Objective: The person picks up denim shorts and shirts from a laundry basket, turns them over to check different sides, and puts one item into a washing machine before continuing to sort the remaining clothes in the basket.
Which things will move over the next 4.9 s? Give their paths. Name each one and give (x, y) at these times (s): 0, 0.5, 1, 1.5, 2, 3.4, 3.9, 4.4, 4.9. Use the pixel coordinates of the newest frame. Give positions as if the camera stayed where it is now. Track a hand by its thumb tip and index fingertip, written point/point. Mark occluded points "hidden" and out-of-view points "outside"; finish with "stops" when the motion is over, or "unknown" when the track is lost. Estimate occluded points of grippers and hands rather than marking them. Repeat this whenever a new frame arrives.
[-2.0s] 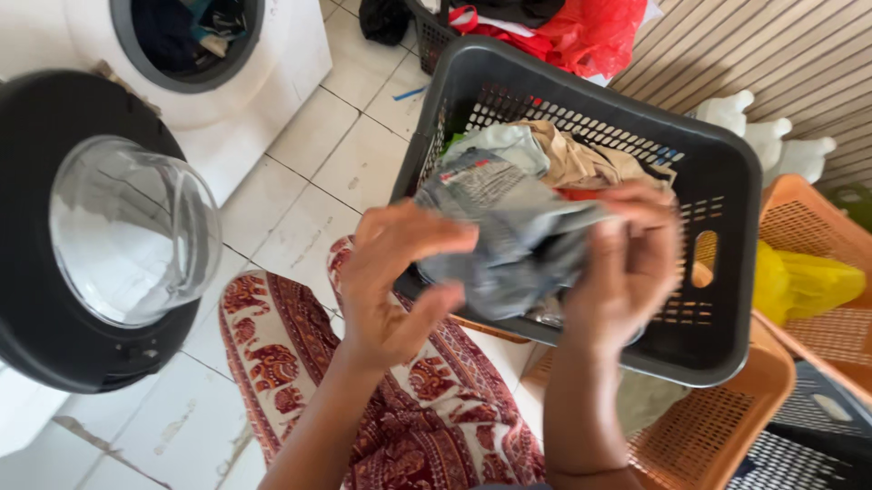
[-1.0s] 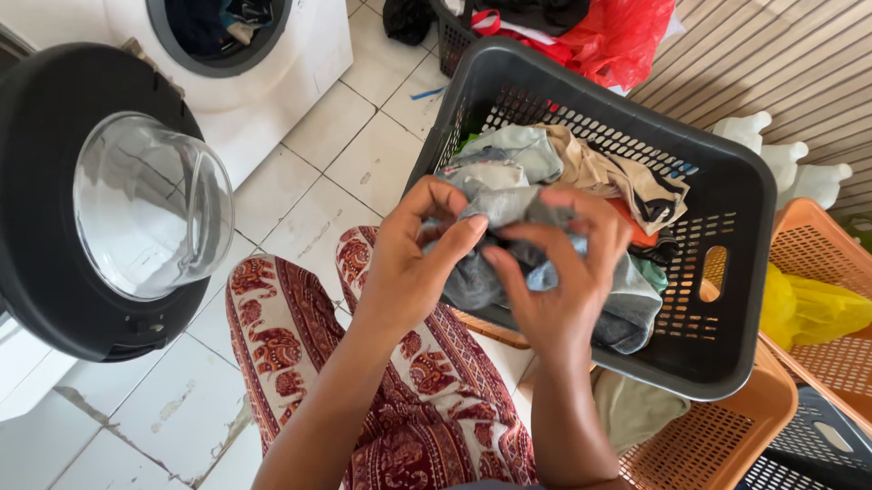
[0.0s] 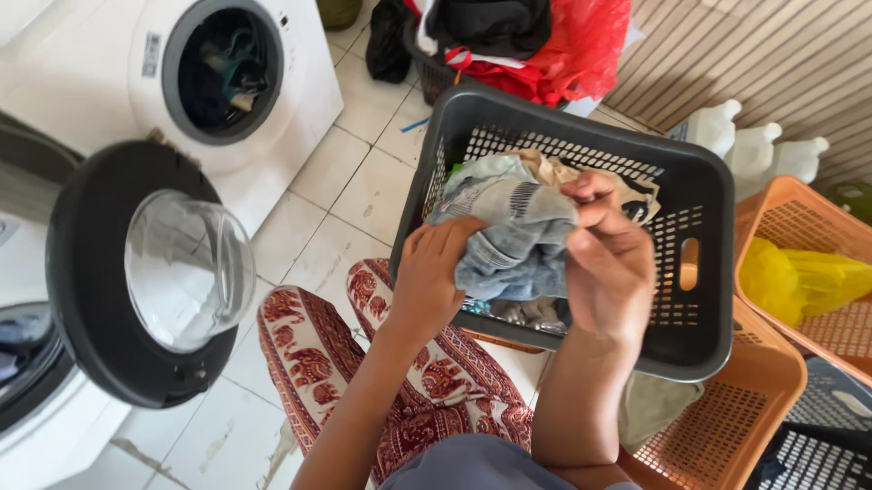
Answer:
faded blue denim shorts: (515, 242) (491, 225) (457, 246) (485, 226) (461, 221) (460, 223) (455, 218) (453, 235) (452, 220)
left hand: (465, 271)/(482, 219) (453, 225)/(446, 218) (393, 196)/(425, 202) (470, 229)/(432, 197) (435, 213)/(396, 210) (396, 222)/(390, 208) (442, 267)/(407, 262) (406, 232)/(417, 229) (397, 216)/(412, 211)
right hand: (576, 239)/(570, 234) (481, 230)/(503, 204) (481, 232)/(486, 203) (543, 222)/(532, 218) (499, 221)/(495, 186) (520, 183)/(526, 189) (483, 206)/(489, 204) (455, 234)/(482, 217) (465, 241)/(460, 237)

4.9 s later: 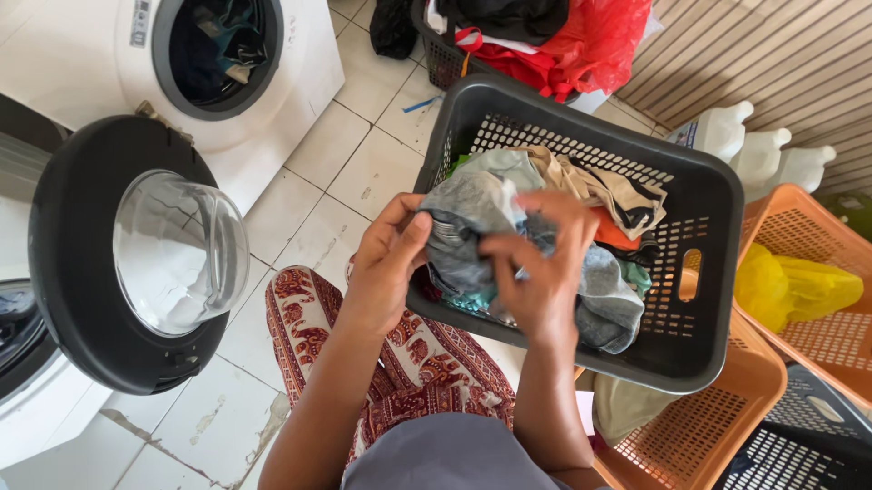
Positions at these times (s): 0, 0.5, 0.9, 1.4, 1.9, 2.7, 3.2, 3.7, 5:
faded blue denim shorts: (484, 229) (492, 242) (509, 242) (540, 222) (485, 236) (490, 221) (504, 230) (470, 247) (489, 249)
left hand: (428, 224)/(442, 217) (475, 252)/(475, 207) (471, 274)/(474, 197) (505, 292)/(466, 204) (456, 234)/(454, 221) (484, 247)/(441, 214) (488, 254)/(479, 242) (427, 234)/(418, 221) (477, 269)/(471, 257)
right hand: (496, 251)/(493, 248) (493, 257)/(495, 237) (531, 246)/(540, 239) (602, 246)/(616, 241) (480, 248)/(509, 216) (540, 219)/(545, 212) (548, 227)/(554, 208) (484, 276)/(502, 217) (528, 263)/(543, 239)

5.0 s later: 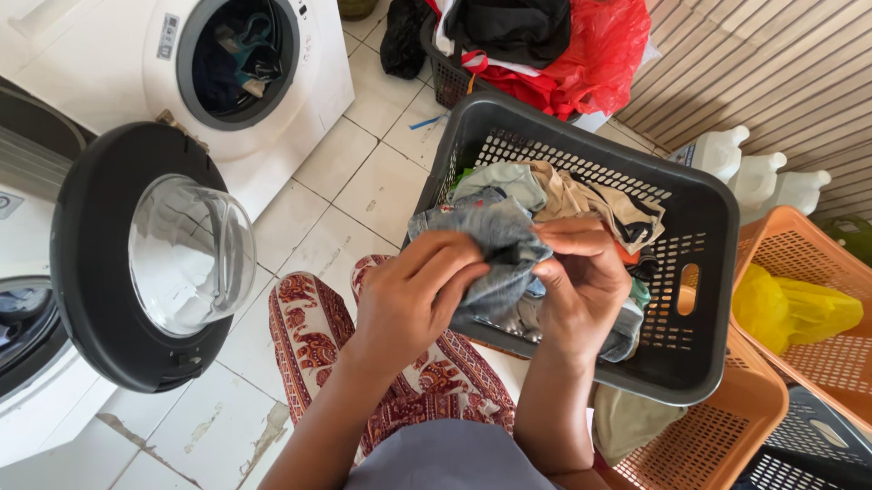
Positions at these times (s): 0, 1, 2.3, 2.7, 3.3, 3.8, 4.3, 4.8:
faded blue denim shorts: (493, 252) (479, 234) (486, 261) (481, 254) (533, 253) (571, 281) (556, 279) (533, 211)
left hand: (481, 270)/(475, 258) (376, 214)/(385, 206) (437, 236)/(455, 226) (465, 261)/(464, 212) (510, 296)/(488, 224) (488, 346)/(498, 244) (464, 268)/(465, 254) (470, 290)/(414, 189)
right hand: (531, 267)/(546, 245) (535, 225)/(536, 213) (511, 235)/(529, 216) (488, 260)/(490, 228) (509, 234)/(529, 226) (724, 271)/(717, 272) (603, 311)/(667, 264) (584, 223)/(601, 203)

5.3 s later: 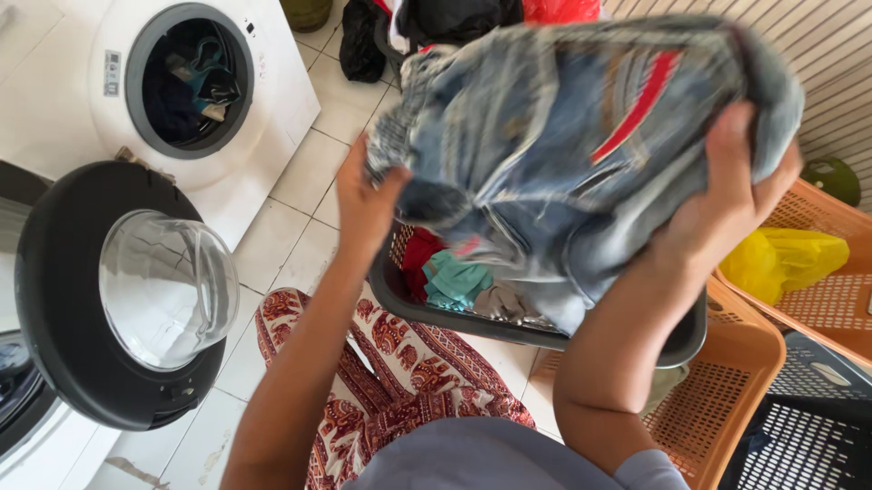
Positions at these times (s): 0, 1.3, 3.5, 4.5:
faded blue denim shorts: (565, 157) (481, 225) (414, 110) (484, 207)
left hand: (409, 170)/(394, 135) (468, 185)/(428, 153) (109, 41)/(102, 18) (420, 207)/(457, 217)
right hand: (743, 120)/(767, 104) (507, 294)/(513, 198) (589, 144)/(593, 121) (538, 184)/(568, 179)

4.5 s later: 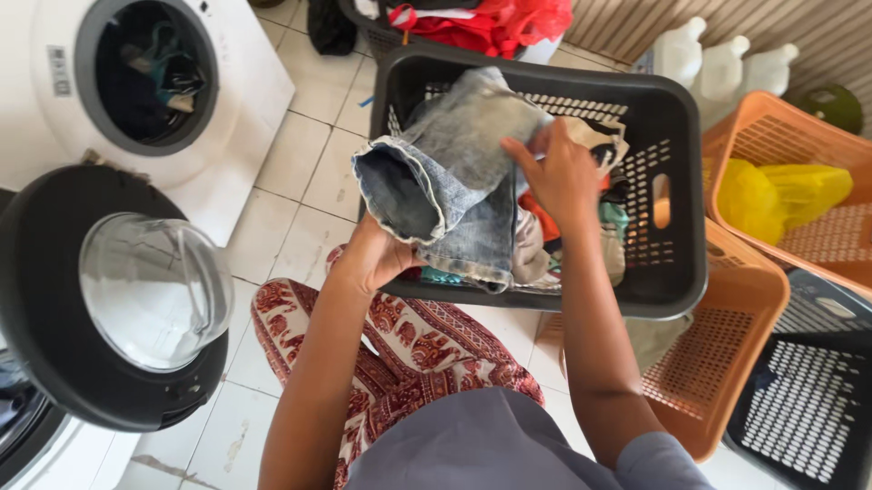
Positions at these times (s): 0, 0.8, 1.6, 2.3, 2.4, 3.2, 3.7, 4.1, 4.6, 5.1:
faded blue denim shorts: (456, 177) (442, 168) (449, 164) (298, 220) (314, 214) (119, 335) outside outside outside outside
left hand: (389, 184)/(430, 190) (423, 239)/(395, 165) (371, 193)/(362, 165) (181, 261)/(170, 212) (199, 282)/(133, 226) (158, 434)/(158, 387) outside outside outside outside
right hand: (510, 146)/(541, 137) (421, 176)/(428, 144) (447, 240)/(446, 226) (468, 179)/(474, 140) (482, 159)/(486, 128) (150, 308)/(133, 288) outside outside (229, 354)/(215, 333) (206, 308)/(186, 265)

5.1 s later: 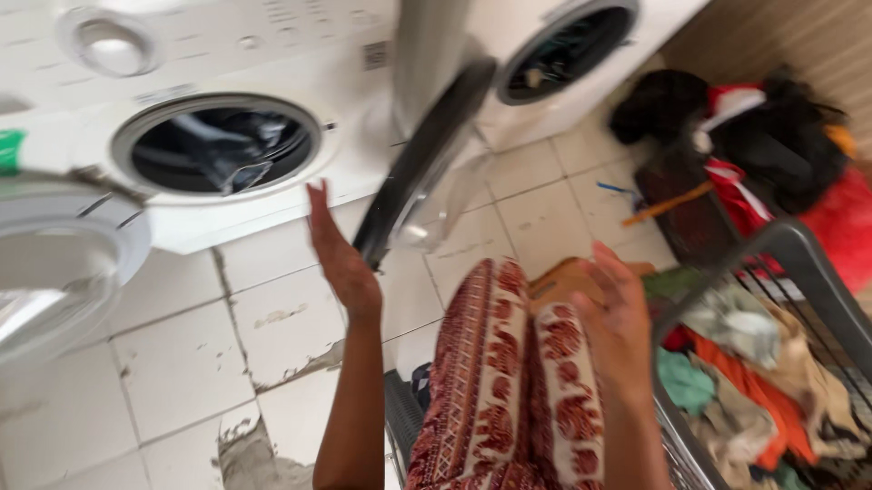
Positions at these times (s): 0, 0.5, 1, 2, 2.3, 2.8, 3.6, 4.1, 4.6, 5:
light greige shirt: (729, 422) (729, 422) (729, 422) (715, 349) (811, 370) (786, 318) (772, 325) (708, 328) (759, 370) (790, 402)
left hand: (351, 257)/(312, 196) (652, 324)/(650, 249) (594, 294)/(596, 255) (733, 294)/(740, 288) (761, 314)/(754, 285) (733, 370)/(745, 358) (737, 362)/(764, 334) (733, 351)/(722, 339) (739, 355)/(743, 339) (741, 347)/(726, 340)
right hand: (577, 302)/(598, 261) (595, 310)/(617, 270) (628, 339)/(630, 353) (739, 404)/(788, 389) outside (740, 382)/(780, 365) (837, 369)/(832, 361) (834, 382)/(851, 358) outside outside

